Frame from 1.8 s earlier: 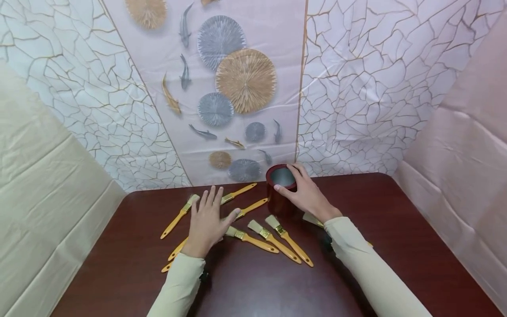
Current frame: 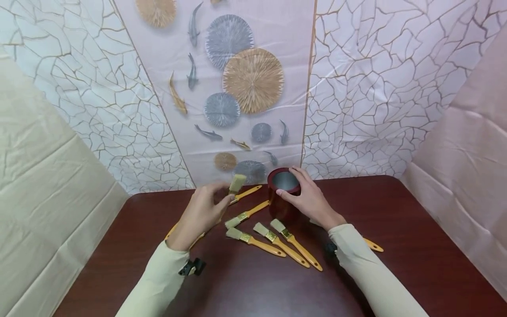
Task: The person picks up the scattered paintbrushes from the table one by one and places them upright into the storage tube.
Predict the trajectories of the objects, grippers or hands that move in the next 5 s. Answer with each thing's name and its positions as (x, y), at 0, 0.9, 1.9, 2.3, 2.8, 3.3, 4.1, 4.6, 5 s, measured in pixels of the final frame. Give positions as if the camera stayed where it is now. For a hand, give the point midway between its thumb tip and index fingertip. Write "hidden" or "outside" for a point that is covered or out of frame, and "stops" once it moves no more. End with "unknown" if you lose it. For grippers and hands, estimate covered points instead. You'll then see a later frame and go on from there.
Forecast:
yellow-handled paintbrush: (228, 201) (273, 152) (277, 180) (282, 181) stops
yellow-handled paintbrush: (198, 239) (198, 239) (198, 239) (198, 239) (198, 239) (198, 239) (211, 247) (216, 233) (224, 210)
left hand: (243, 192) (277, 139) (284, 172) (278, 167) (226, 197) (210, 227) (212, 236) (218, 216) (228, 194)

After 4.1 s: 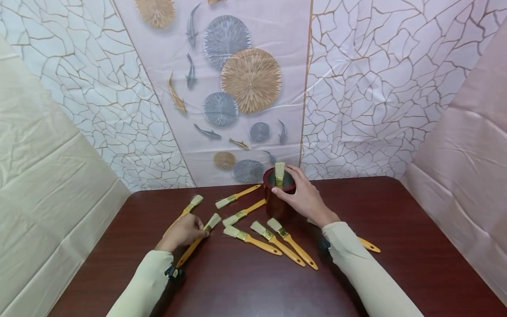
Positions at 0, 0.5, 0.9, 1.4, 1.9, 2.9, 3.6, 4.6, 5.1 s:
yellow-handled paintbrush: (199, 240) (206, 226) (215, 202) (229, 183) (243, 168) (270, 154) (270, 172) (274, 180) (275, 180)
left hand: (210, 234) (216, 215) (226, 192) (241, 170) (253, 157) (275, 141) (276, 164) (276, 166) (270, 173)

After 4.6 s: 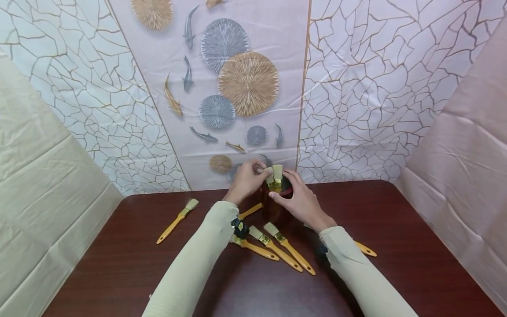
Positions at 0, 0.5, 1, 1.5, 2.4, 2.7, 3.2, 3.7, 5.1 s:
wide yellow-handled paintbrush: (363, 248) (363, 248) (363, 248) (363, 248) (337, 237) (334, 238) (328, 218) (321, 198) (288, 168)
left hand: (273, 170) (267, 176) (285, 179) stops
right hand: (280, 181) (282, 179) (290, 174) (307, 177) (329, 232) (325, 232) (321, 208) (318, 185) (294, 155)

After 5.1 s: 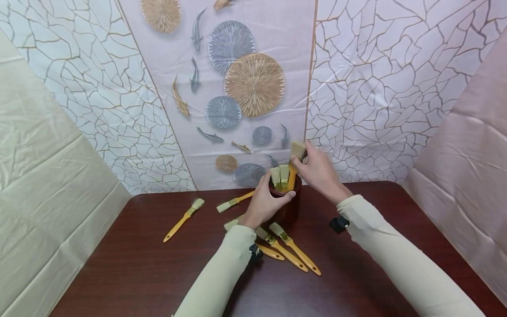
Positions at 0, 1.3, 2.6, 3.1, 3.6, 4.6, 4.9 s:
wide yellow-handled paintbrush: (294, 168) (289, 183) stops
yellow-handled paintbrush: (295, 248) (295, 248) (295, 248) (297, 248) (303, 251) (307, 253) (315, 238)
right hand: (299, 156) (301, 170) (296, 235) (293, 239) (298, 239) (304, 237) (310, 221)

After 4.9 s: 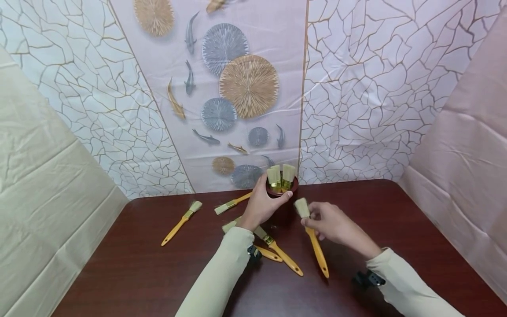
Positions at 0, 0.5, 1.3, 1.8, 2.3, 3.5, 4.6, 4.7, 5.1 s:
yellow-handled paintbrush: (312, 238) (316, 199) (291, 158) (283, 175) (281, 183) (281, 183) hidden hidden hidden
yellow-handled paintbrush: (263, 252) (263, 252) (263, 252) (263, 252) (263, 252) (263, 252) (263, 252) (263, 252) (251, 249)
left hand: (286, 180) (285, 179) (284, 179) (285, 179) (284, 179) (280, 176) (252, 206) (246, 221) (247, 239)
right hand: (307, 220) (314, 184) (294, 144) (287, 164) (284, 171) (290, 183) (278, 178) stops

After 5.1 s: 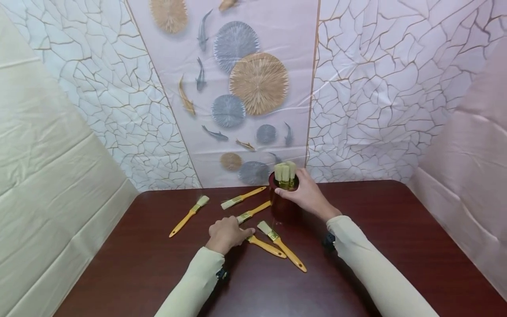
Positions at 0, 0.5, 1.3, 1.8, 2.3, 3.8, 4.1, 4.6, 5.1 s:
yellow-handled paintbrush: (257, 242) (245, 254) (248, 258) (250, 230) (254, 182) (280, 178) stops
left hand: (252, 235) (244, 239) (254, 242) (256, 213) (258, 172) (284, 173) (281, 176) (263, 176) (246, 201)

